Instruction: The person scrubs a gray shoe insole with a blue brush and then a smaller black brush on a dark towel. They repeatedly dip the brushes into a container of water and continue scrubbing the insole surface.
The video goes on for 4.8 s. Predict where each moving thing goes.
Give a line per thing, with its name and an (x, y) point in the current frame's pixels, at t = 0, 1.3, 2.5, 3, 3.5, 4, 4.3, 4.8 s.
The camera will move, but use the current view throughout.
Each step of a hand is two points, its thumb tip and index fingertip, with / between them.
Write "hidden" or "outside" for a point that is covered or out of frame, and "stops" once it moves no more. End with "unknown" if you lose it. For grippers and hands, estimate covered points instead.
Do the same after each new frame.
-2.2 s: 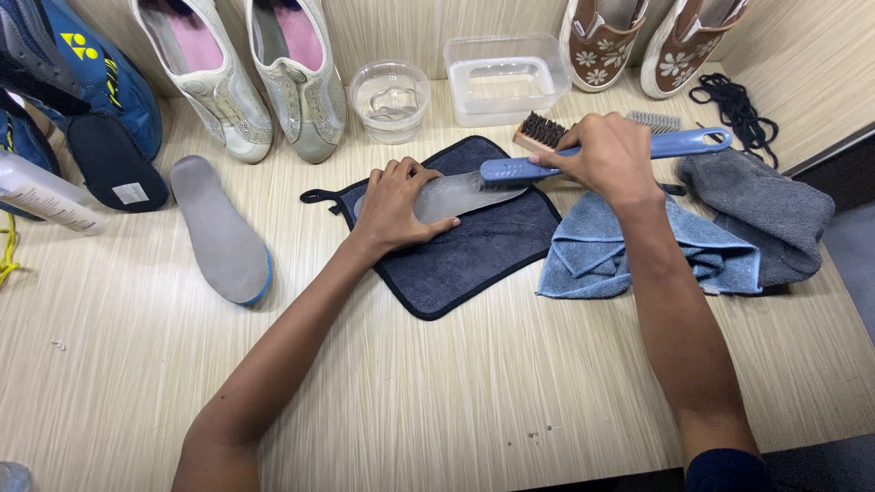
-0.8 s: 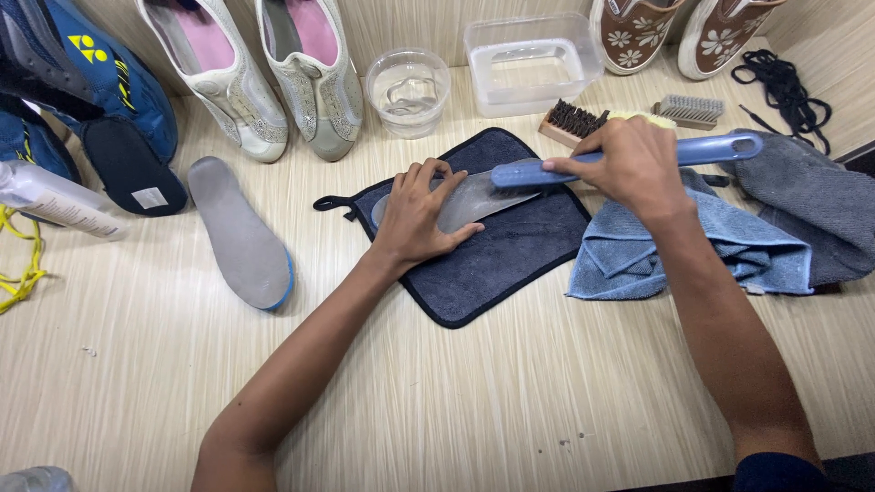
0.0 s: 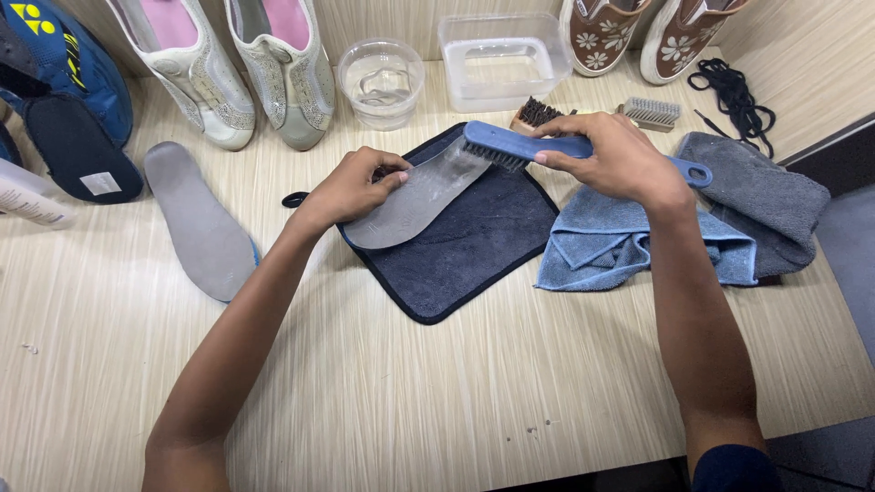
gray insole with blue underside: (421, 195) (429, 205) (438, 198) (435, 206) (435, 194) (432, 195) (420, 213) (438, 203)
long blue scrub brush: (585, 154) (543, 186) (564, 164) (554, 181) (564, 176) (521, 149) (470, 150) (519, 108)
left hand: (404, 176)/(413, 173) (420, 185)/(442, 163) (423, 186)/(444, 171) (420, 185)/(442, 167) (417, 179)/(434, 165) (438, 154)/(443, 155) (441, 151)/(449, 156) (442, 154)/(448, 161)
right hand: (536, 157)/(529, 136) (474, 186)/(487, 172) (498, 151)/(512, 139) (505, 153)/(515, 138) (500, 165)/(508, 148) (479, 189)/(468, 172) (443, 193)/(439, 186) (479, 155)/(480, 149)

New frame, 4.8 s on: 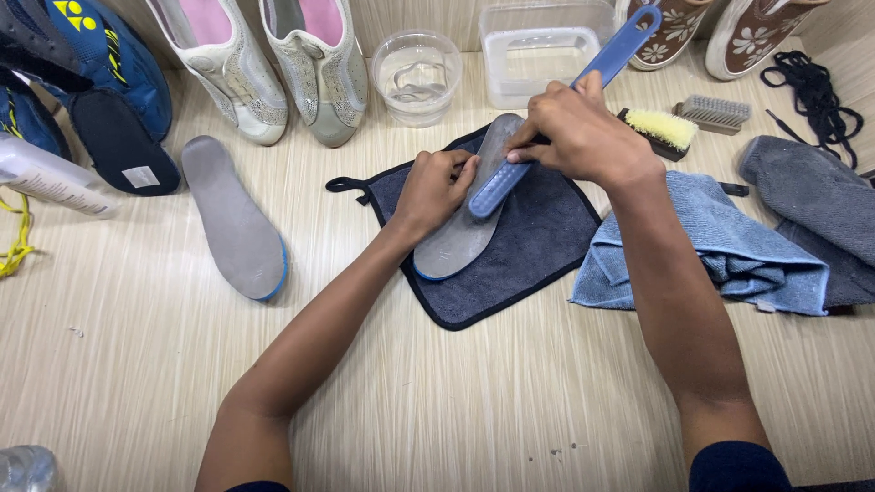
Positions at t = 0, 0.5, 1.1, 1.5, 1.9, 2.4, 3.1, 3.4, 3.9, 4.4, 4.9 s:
gray insole with blue underside: (468, 208) (457, 209) (467, 195) (473, 191) (477, 188) (485, 189) (498, 198) (493, 205) (501, 204) (513, 232) (517, 241)
long blue scrub brush: (563, 115) (512, 155) (526, 145) (571, 122) (604, 93) (674, 64) (636, 78) (646, 70) (626, 111) (628, 210) (572, 227)
left hand: (475, 158)/(482, 164) (475, 157)/(480, 163) (470, 151)/(478, 159) (474, 152)/(478, 161) (476, 149)/(481, 157) (478, 179)/(475, 106) (486, 166)/(462, 103) (464, 146)/(447, 128) (462, 148)/(456, 114) (464, 146)/(464, 151) (464, 156)/(472, 165)
right hand: (516, 163)/(516, 157) (470, 205)/(473, 198) (487, 192)/(489, 185) (506, 175)/(504, 165) (553, 130)/(546, 122) (641, 80)/(652, 2) (596, 84)/(582, 43) (608, 81)/(587, 37) (589, 132)/(566, 94) (545, 214)/(545, 199) (521, 196)/(524, 177)

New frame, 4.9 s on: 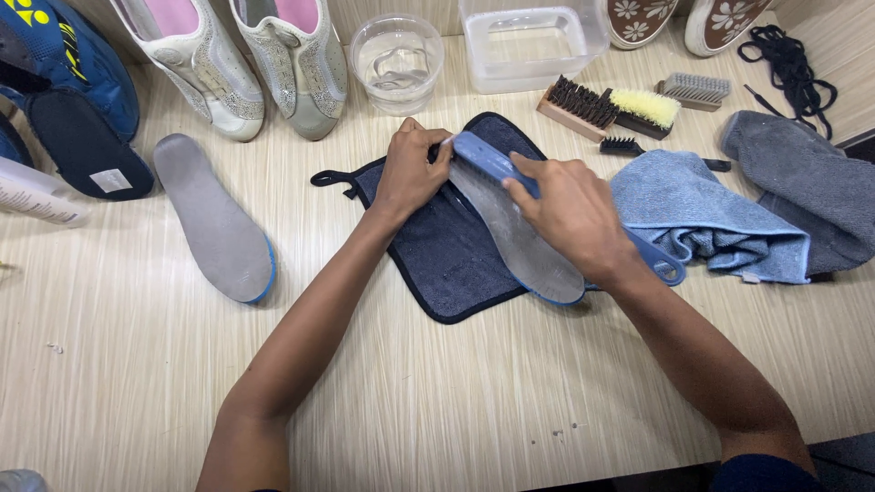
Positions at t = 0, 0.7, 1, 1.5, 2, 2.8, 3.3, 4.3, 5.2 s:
gray insole with blue underside: (509, 225) (489, 209) (476, 186) (487, 197) (466, 190) (465, 196) (462, 200) (464, 165) (458, 170)
long blue scrub brush: (565, 208) (549, 188) (569, 176) (578, 130) (577, 165) (621, 133) (584, 140) (610, 118) (605, 118)
left hand: (451, 142)/(460, 150) (398, 186)/(400, 160) (397, 192)/(408, 175) (448, 156)/(440, 161) (453, 167)/(432, 174) (450, 168)/(430, 175) (453, 172)/(431, 177) (441, 139)/(423, 142) (430, 138)/(416, 150)
right hand: (512, 180)/(514, 159) (483, 184)/(490, 176) (489, 183)/(502, 173) (506, 141)/(521, 143) (532, 139)/(537, 158) (580, 114)/(580, 141) (544, 124)/(545, 145) (580, 93)/(575, 122) (561, 93)/(556, 121)

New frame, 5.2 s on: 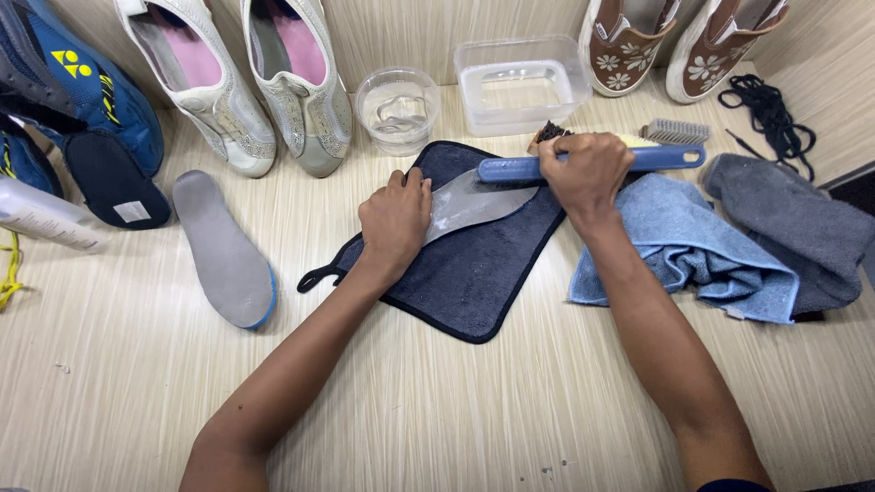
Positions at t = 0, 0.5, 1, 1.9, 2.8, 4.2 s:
long blue scrub brush: (591, 164) (548, 158) (575, 153) (578, 165) (581, 168) (544, 207)
left hand: (428, 178)/(416, 188) (423, 175)/(413, 196) (446, 178)/(420, 190) (442, 196)/(442, 189) (440, 187)/(436, 187) (440, 188)/(437, 185)
right hand: (549, 141)/(545, 166) (511, 151)/(517, 170) (548, 138)/(539, 154) (542, 148)/(537, 168) (545, 145)/(545, 172) (505, 189)/(512, 213)

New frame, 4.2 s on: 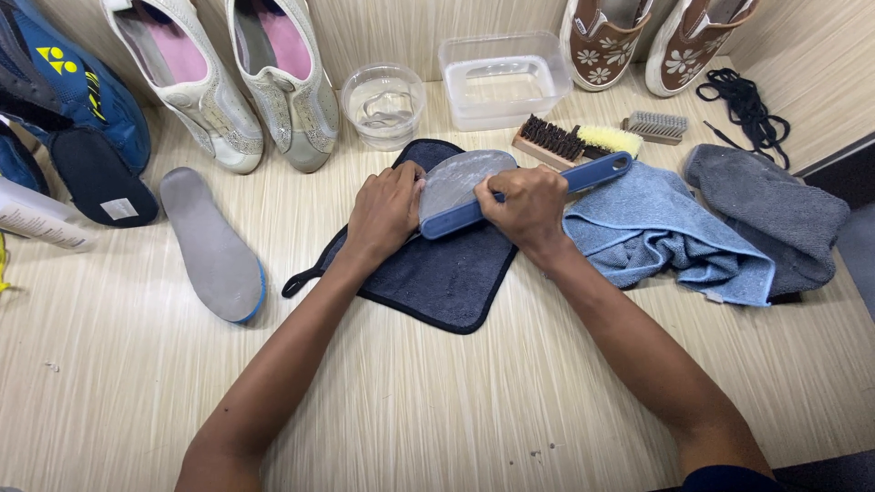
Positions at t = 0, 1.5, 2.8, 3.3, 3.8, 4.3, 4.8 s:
gray insole with blue underside: (444, 191) (437, 186) (429, 211) (433, 206) (425, 177) (408, 156) (439, 206)
long blue scrub brush: (526, 195) (529, 191) (536, 166) (498, 196) (481, 221) (517, 173) (538, 154)
left hand: (424, 180)/(421, 178) (420, 179)/(416, 176) (422, 186)/(435, 183) (424, 188)/(437, 185) (401, 164)/(415, 167) (391, 148)/(402, 153) (426, 269)/(439, 158)
right hand: (488, 179)/(495, 203) (500, 169)/(502, 197) (506, 143)/(506, 172) (459, 180)/(474, 202) (433, 203)/(444, 211) (507, 185)/(498, 172) (563, 193)/(564, 185)

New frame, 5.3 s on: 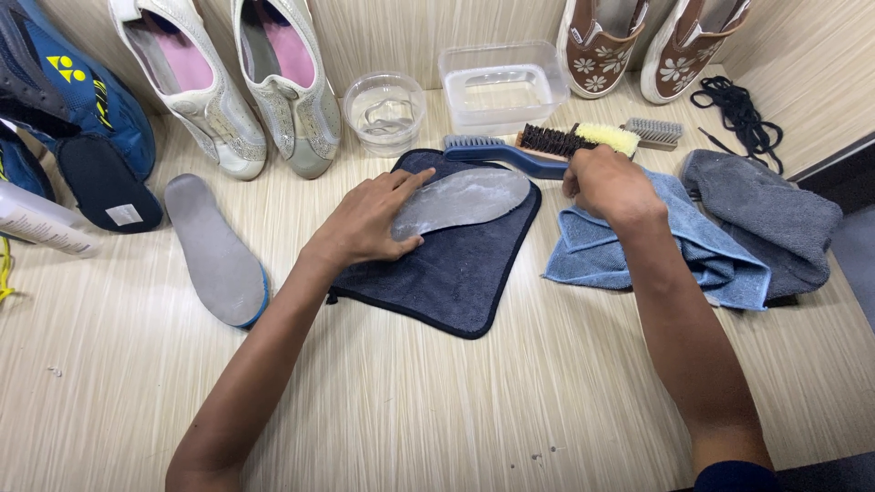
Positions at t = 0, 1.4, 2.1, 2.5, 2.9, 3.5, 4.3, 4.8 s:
gray insole with blue underside: (448, 204) (479, 214) (479, 213) (479, 213) (474, 213) (481, 212) (489, 211) (489, 214)
small black brush: hidden (636, 189) (571, 126) (552, 129) (526, 119) (556, 93) (551, 95) (550, 103)
left hand: (419, 243)/(432, 170) (440, 239)/(449, 188) (440, 237)/(449, 191) (440, 237)/(449, 190) (440, 237)/(448, 189) (449, 233)/(438, 165) (416, 181)/(427, 173) (431, 231)/(427, 192)
right hand: (579, 198)/(571, 195) (606, 175)/(599, 166) (546, 87)/(567, 47) (546, 87)/(542, 84) (505, 121)/(526, 83) (557, 108)/(557, 75) (562, 89)/(556, 91) (558, 94)/(554, 94)

